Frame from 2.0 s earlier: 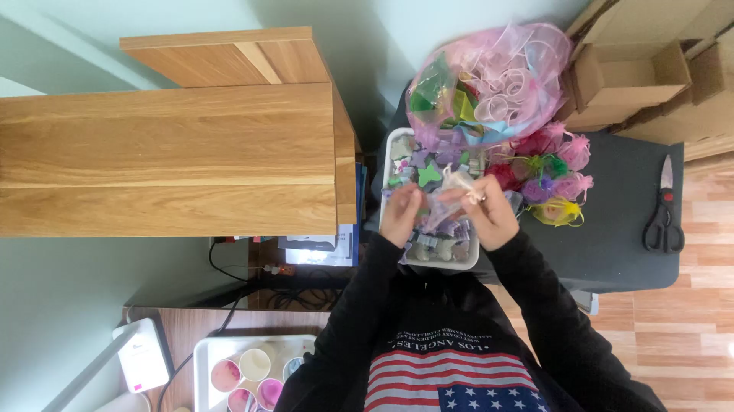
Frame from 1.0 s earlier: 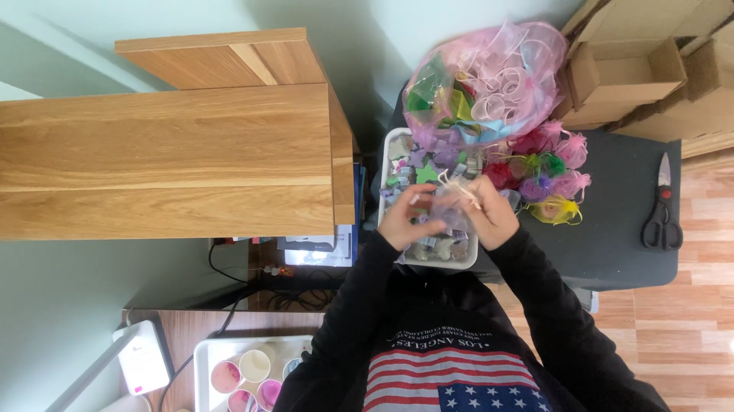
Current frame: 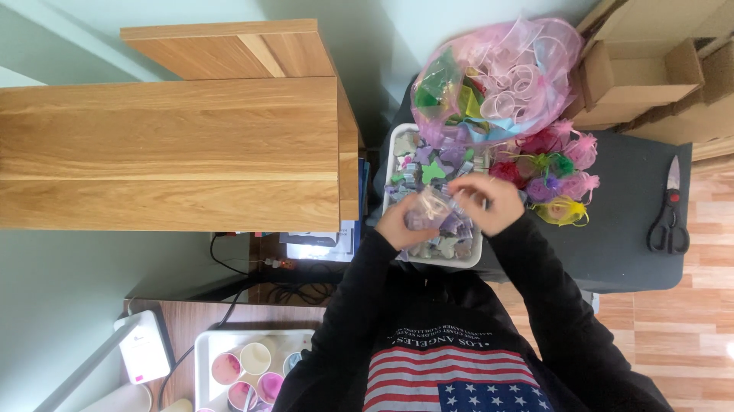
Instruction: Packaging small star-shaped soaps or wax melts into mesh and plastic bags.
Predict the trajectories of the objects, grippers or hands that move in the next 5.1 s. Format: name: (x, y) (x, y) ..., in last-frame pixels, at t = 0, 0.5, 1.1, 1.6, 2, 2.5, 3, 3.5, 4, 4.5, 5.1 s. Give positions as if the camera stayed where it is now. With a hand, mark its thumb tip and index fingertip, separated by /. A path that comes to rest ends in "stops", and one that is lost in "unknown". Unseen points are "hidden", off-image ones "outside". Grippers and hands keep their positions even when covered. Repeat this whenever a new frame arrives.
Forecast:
pale pink mesh drawstring pouch: (429, 211) (417, 202) (428, 203) (432, 209) (433, 212) (433, 216) (431, 207) (438, 216) (447, 215) (449, 216) (449, 208)
purple and white shaped soap: hidden (452, 213) (469, 179) (456, 203) (437, 209) (437, 215) (435, 203) (444, 207) (450, 206) hidden hidden
left hand: (435, 235)/(429, 202) (430, 221)/(414, 188) (436, 222)/(421, 189) (441, 224)/(428, 189) (451, 232)/(429, 192) (450, 238)/(440, 203) (448, 219)/(429, 189) (431, 198)/(436, 191) (449, 209)/(444, 182) (443, 203)/(448, 195) (433, 187)/(436, 186)
right hand: (460, 198)/(453, 186) (448, 224)/(460, 210) (481, 185)/(485, 165) (457, 213)/(464, 193) (444, 221)/(444, 197) (460, 217)/(453, 214) (445, 215)/(448, 196) (459, 209)/(456, 194) (462, 209)/(456, 195) (470, 212)/(458, 199) (476, 203)/(476, 194)

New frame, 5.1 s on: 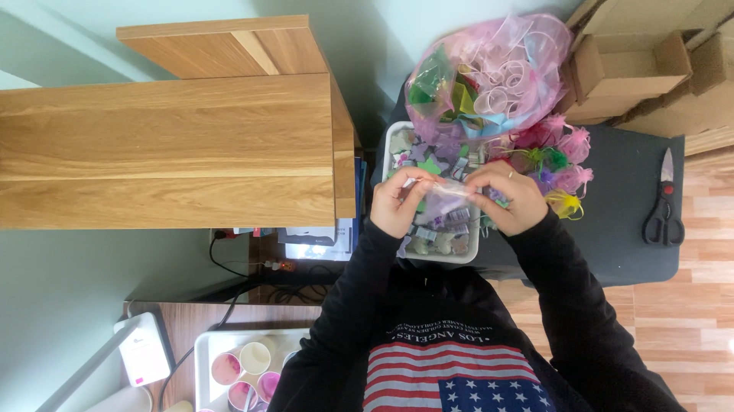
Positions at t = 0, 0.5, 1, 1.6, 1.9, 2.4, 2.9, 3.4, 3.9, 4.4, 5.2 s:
pale pink mesh drawstring pouch: (445, 203) (450, 193) (448, 196) (444, 204) (446, 205) (437, 203) (426, 209) (445, 209) (491, 196) (497, 190) (502, 199)
purple and white shaped soap: hidden hidden (444, 197) (438, 193) (446, 202) (431, 204) (420, 211) (440, 206) (493, 189) (496, 185) hidden
left hand: (429, 183)/(431, 181) (453, 198)/(444, 168) (458, 222)/(457, 183) (450, 204)/(439, 181) (435, 188)/(442, 185) (412, 174)/(423, 174) (393, 168)/(404, 173) (411, 162)/(418, 167) (462, 157)/(465, 159) (468, 178)/(465, 171) (461, 116)/(456, 105)
right hand: (472, 197)/(472, 188) (471, 180)/(475, 175) (458, 196)/(468, 162) (468, 190)/(473, 180) (468, 190)/(477, 175) (471, 191)/(461, 178) (490, 193)/(481, 185) (513, 186)/(508, 174) (483, 211)/(486, 186) (487, 202)/(501, 183) (464, 125)/(462, 110)

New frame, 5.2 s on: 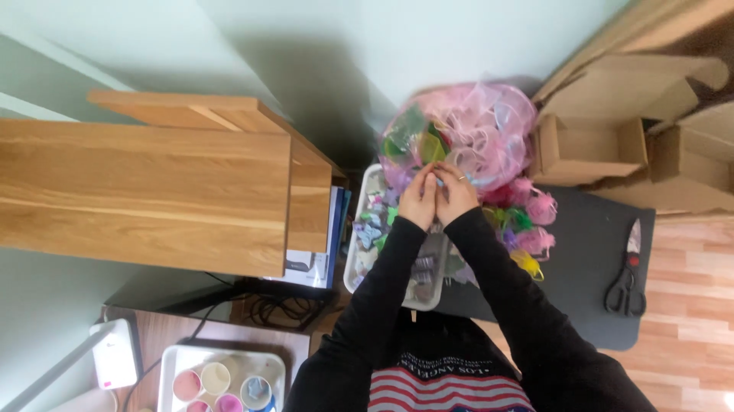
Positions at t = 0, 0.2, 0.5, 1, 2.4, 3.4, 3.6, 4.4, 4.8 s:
yellow mesh drawstring pouch: (430, 148) (430, 148) (428, 147) (450, 182) (384, 259) (379, 264) (370, 265) (378, 270) (364, 265)
left hand: (432, 177)/(430, 163) (428, 169)/(416, 154) (424, 167)/(412, 151) (430, 191)/(420, 169) (387, 271)/(386, 277) (382, 266)/(372, 275) (382, 263)/(374, 272) (392, 283)/(388, 235) (386, 273)/(372, 240)
right hand: (435, 184)/(434, 170) (425, 182)/(428, 166) (434, 178)/(444, 155) (483, 187)/(475, 177) (392, 276)/(407, 246) (408, 267)/(407, 264) (400, 273)/(386, 265) (391, 278)/(389, 251) (417, 261)/(413, 248)

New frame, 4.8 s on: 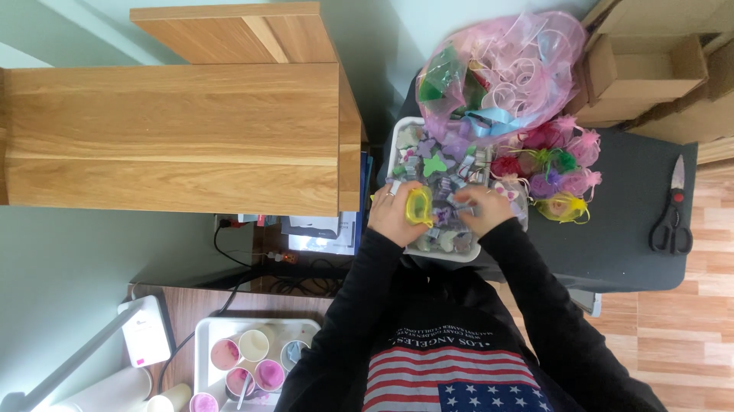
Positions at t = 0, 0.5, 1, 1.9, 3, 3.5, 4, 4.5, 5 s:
yellow mesh drawstring pouch: (417, 207) (415, 204) (422, 206) (428, 210) (430, 188) (433, 192) (416, 191) (414, 194) (427, 199)
purple and white shaped soap: (444, 216) (442, 213) (451, 186) hidden (431, 212) (429, 211) (411, 207) (409, 210) hidden
left hand: (433, 220)/(419, 185) (432, 218)/(412, 177) (435, 220)/(421, 180) (438, 217)/(432, 188) (430, 202)/(432, 188) (422, 187)/(427, 178) (409, 186)/(412, 176) (406, 188)/(408, 179) (418, 199)/(419, 191)
right hand: (460, 210)/(455, 197) (442, 228)/(438, 205) (463, 187)/(464, 181) (430, 214)/(434, 211) (444, 209)/(443, 194) (451, 197)/(451, 195) (438, 225)/(438, 209) (434, 227)/(433, 212) (483, 176)/(487, 157)

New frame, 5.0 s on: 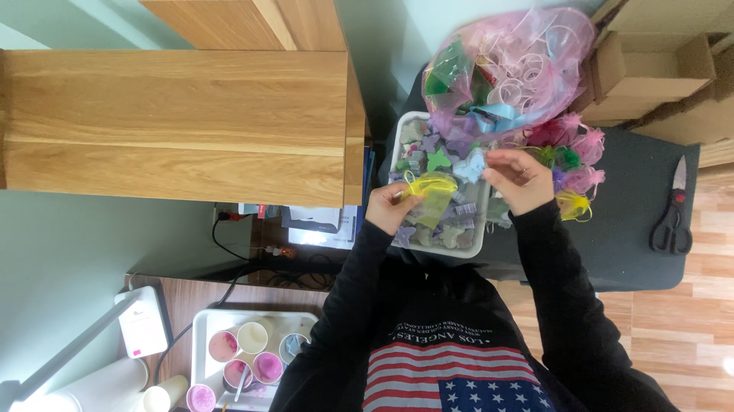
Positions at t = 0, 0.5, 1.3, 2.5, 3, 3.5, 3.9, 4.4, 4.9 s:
yellow mesh drawstring pouch: (429, 198) (437, 204) (442, 209) (445, 222) (437, 229) (434, 222) (437, 204) (443, 190) (451, 186)
light blue star-shaped soap: (470, 167) (448, 181) (443, 183) (455, 203) (452, 208) (441, 216) (438, 209) hidden hidden
left hand: (420, 198)/(421, 190) (429, 202)/(429, 189) (434, 198)/(435, 188) (434, 210)/(432, 206) (432, 222)/(429, 215) (436, 210)/(432, 204) (433, 196)/(429, 191) (427, 186)/(429, 173) (423, 176)/(419, 156)
right hand: (485, 176)/(489, 157) (466, 189)/(468, 173) (458, 189)/(462, 176) (469, 216)/(460, 187) (465, 220)/(456, 191) (458, 219)/(444, 207) (458, 209)/(458, 199) (477, 188)/(475, 179) (494, 180)/(494, 168)

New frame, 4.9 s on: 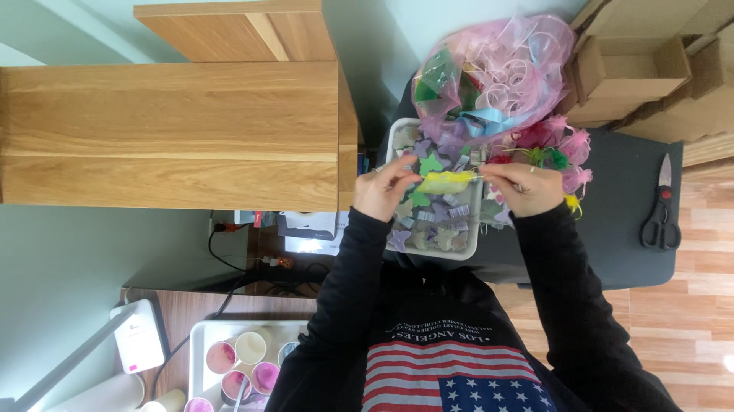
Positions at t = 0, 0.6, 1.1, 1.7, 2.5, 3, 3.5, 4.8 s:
yellow mesh drawstring pouch: (444, 183) (444, 187) (449, 205) (520, 186) (516, 222) (525, 217) stops
red mesh drawstring pouch: (474, 81) (474, 81) (474, 81) hidden hidden hidden hidden (496, 47)
left hand: (416, 175)/(412, 155) (442, 175)/(441, 168) (445, 180)/(439, 163) (504, 213)/(502, 205) (538, 259)/(504, 247) (544, 255)/(507, 223) (497, 164)/(491, 146) (471, 116)/(454, 104)
right hand: (486, 176)/(485, 164) (489, 181)/(490, 168) (444, 213)/(444, 188) (519, 178)/(530, 163) (521, 219)/(516, 207) (533, 206)/(528, 200) (499, 144)/(496, 136) (502, 89)/(509, 77)

